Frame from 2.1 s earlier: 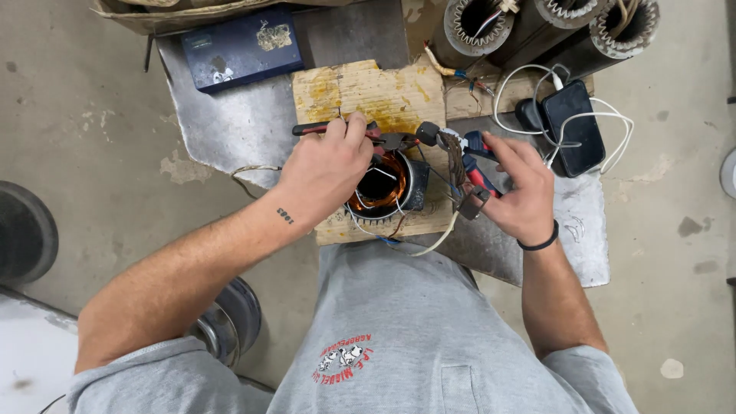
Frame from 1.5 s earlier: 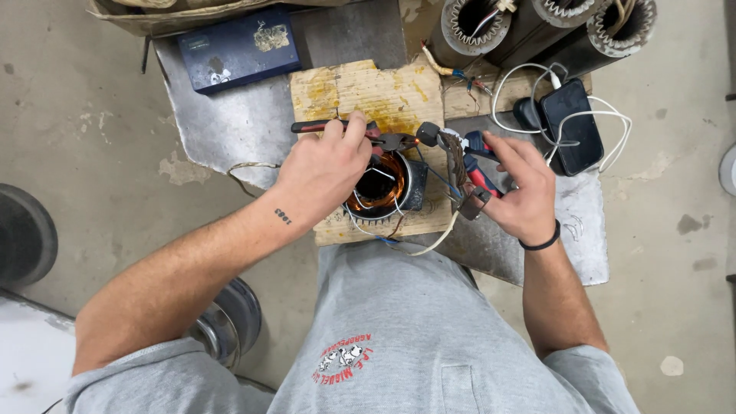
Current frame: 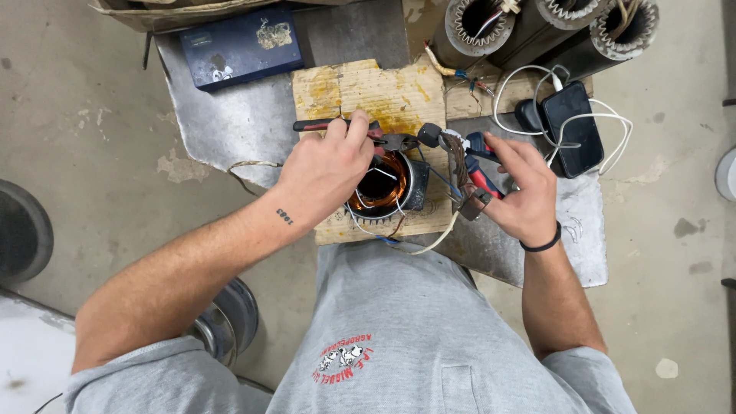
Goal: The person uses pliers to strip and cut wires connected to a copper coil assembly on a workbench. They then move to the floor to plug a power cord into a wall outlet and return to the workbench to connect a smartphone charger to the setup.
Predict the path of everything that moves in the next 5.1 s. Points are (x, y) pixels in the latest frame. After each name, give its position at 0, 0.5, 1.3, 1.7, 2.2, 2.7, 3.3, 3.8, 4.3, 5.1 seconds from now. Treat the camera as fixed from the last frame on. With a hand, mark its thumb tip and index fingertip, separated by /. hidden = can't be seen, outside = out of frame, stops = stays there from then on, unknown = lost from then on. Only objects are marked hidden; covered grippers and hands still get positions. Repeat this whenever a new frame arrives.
black and red pliers: (374, 137) (374, 137) (295, 140) (316, 216) (349, 238) (346, 264) (367, 245) (318, 200) (317, 187) (312, 200)
blue and red cutting pliers: (477, 164) (478, 165) (521, 200) (522, 224) (530, 255) (662, 229) (654, 183) (636, 190) (625, 203) (617, 206)
rusty clamp with carbon electrode and cable: (458, 168) (458, 168) (510, 205) (508, 229) (511, 260) (699, 234) (698, 184) (678, 186) (659, 203) (654, 205)
left hand: (352, 146)/(352, 148) (354, 145)/(351, 146) (286, 173)/(268, 163) (313, 239)/(294, 237) (351, 265)/(338, 257) (360, 283)/(342, 284) (364, 258)/(361, 257) (356, 226)/(348, 202) (368, 209)/(355, 185) (368, 223)/(355, 200)
right hand: (462, 184)/(486, 135) (463, 185)/(488, 136) (498, 223)/(536, 176) (495, 244)/(534, 196) (495, 277)/(533, 224) (656, 246)/(677, 200) (647, 198)/(660, 156) (618, 214)/(629, 165) (604, 223)/(667, 185) (601, 225)/(662, 188)

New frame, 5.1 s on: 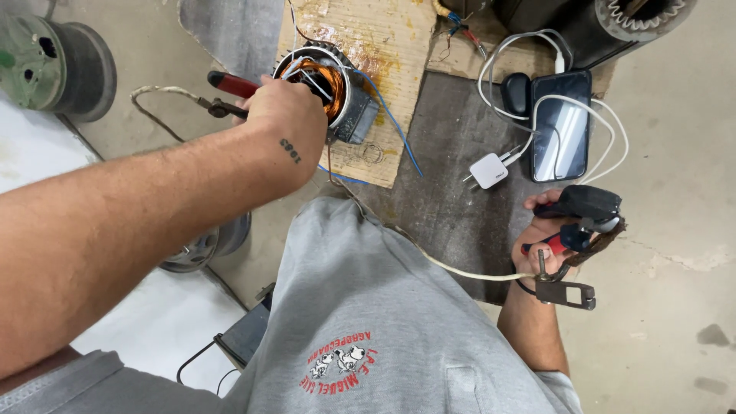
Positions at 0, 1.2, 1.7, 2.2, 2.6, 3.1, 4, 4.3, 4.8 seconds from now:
black and red pliers: (241, 87) (292, 88) (225, 135) (214, 101) (231, 143) (225, 155) (270, 151) (273, 153) (285, 151)
blue and red cutting pliers: (563, 228) (560, 230) (490, 211) (451, 193) stops
rusty clamp with carbon electrode and cable: (600, 239) (594, 241) (501, 199) (419, 180) (346, 134) stops
left hand: (290, 135)/(296, 113) (274, 143)/(286, 114) (226, 158)/(214, 163) (216, 132)/(200, 136) (216, 168)/(220, 160) (201, 172)/(213, 153) (233, 163)/(238, 168) (232, 154)/(240, 165) (246, 142)/(249, 155)
right hand: (542, 244)/(620, 225) (537, 243)/(586, 203) (470, 225)/(511, 190) (436, 199)/(475, 176) (247, 190)/(282, 146) (186, 165)/(219, 113) (328, 152)/(339, 149) (327, 137)/(326, 129) (327, 138)/(327, 132)

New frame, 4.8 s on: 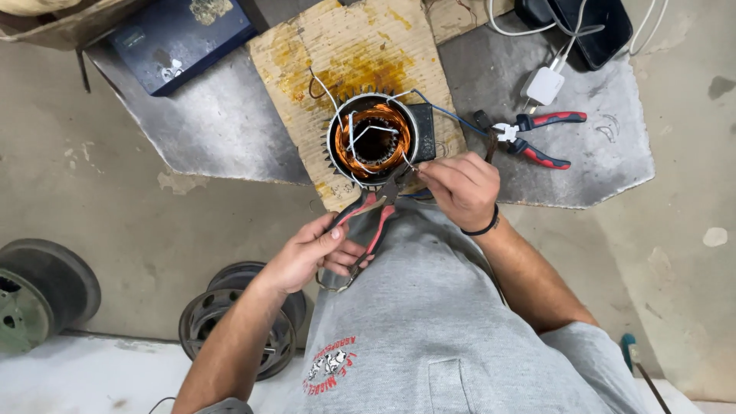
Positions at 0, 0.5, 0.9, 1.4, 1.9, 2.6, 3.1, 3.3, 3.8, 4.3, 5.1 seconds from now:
black and red pliers: (374, 208) (380, 217) (378, 215) (382, 214) (380, 215) (380, 212) (380, 212) (381, 213) (389, 216) stops
blue and red cutting pliers: (528, 136) (528, 136) (528, 136) (528, 136) (527, 138) (520, 148) (529, 171) (520, 173) (508, 191) (505, 183) (511, 217)
rusty clamp with carbon electrode and cable: (491, 143) (491, 143) (491, 143) (491, 143) (491, 143) (491, 143) (491, 143) (491, 143) (491, 143) (466, 171) (471, 214)
left hand: (340, 227)/(343, 236) (343, 232)/(349, 245) (342, 227)/(353, 241) (370, 265)/(370, 221) (373, 263)/(362, 216) (373, 260)/(366, 218) (373, 261)/(366, 221) (377, 263)/(367, 223) (387, 265)/(375, 226) (385, 264)/(373, 223) (386, 257)/(370, 218)
right hand: (422, 169)/(419, 165) (422, 168)/(416, 167) (419, 170)/(415, 170) (448, 176)/(456, 169) (520, 162)/(544, 105) (516, 158)/(540, 132) (525, 194)/(530, 181) (533, 203)/(514, 193) (541, 220)/(508, 205) (532, 213)/(494, 196) (511, 247)/(510, 242)

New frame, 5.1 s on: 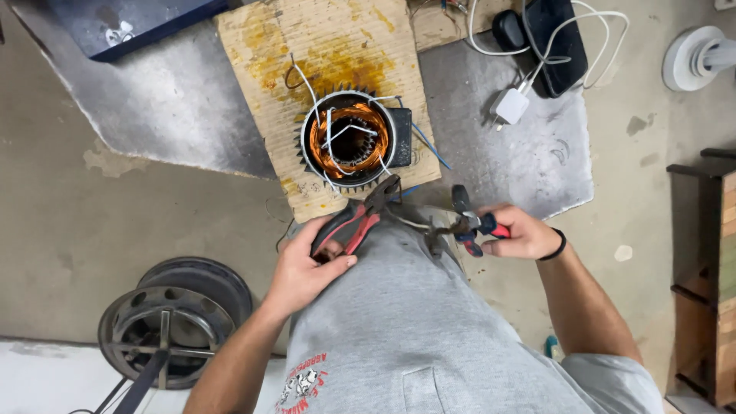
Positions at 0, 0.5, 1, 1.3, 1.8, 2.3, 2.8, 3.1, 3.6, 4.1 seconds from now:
blue and red cutting pliers: (476, 227) (458, 235) (447, 232) (445, 230) stops
rusty clamp with carbon electrode and cable: (455, 223) (421, 236) (399, 236) (401, 233) (403, 233) (398, 234) (397, 233) (397, 232) (402, 229) (402, 226)
right hand: (474, 256)/(474, 250) (475, 254)/(439, 246) (467, 250)/(431, 240) (463, 249)/(428, 236) (465, 251)/(430, 235) (462, 250)/(427, 234) (462, 249)/(426, 235) (460, 248)/(425, 232) (462, 247)/(428, 229) (459, 244)/(427, 221)

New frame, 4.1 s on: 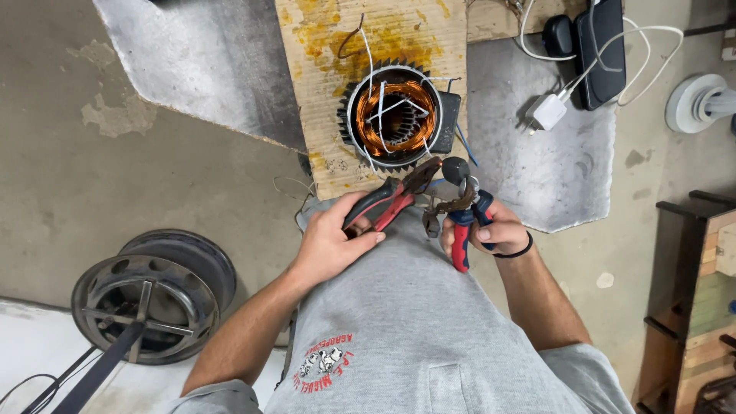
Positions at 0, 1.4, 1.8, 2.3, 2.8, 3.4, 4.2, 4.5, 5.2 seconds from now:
black and red pliers: (393, 194) (394, 195) (394, 195) (384, 209) (356, 227) (370, 218) stops
blue and red cutting pliers: (469, 219) (470, 218) (470, 218) (468, 225) (490, 225) (479, 233) (464, 232) (459, 234) (452, 232)
rusty clamp with carbon electrode and cable: (454, 202) (456, 202) (456, 203) (453, 209) (477, 210) (464, 220) (445, 225) (439, 230) (432, 226)
left hand: (376, 237)/(373, 197) (378, 238)/(373, 197) (377, 238)/(373, 199) (358, 234)/(358, 225) (339, 245)/(337, 246) (343, 231)/(342, 236) (349, 234)/(353, 245) stops
right hand: (480, 239)/(450, 212) (481, 240)/(452, 207) (481, 241)/(450, 215) (482, 244)/(451, 214) (500, 249)/(472, 219) (491, 255)/(462, 244) (482, 257)/(457, 257) (478, 254)/(449, 253) (474, 253)/(434, 248)

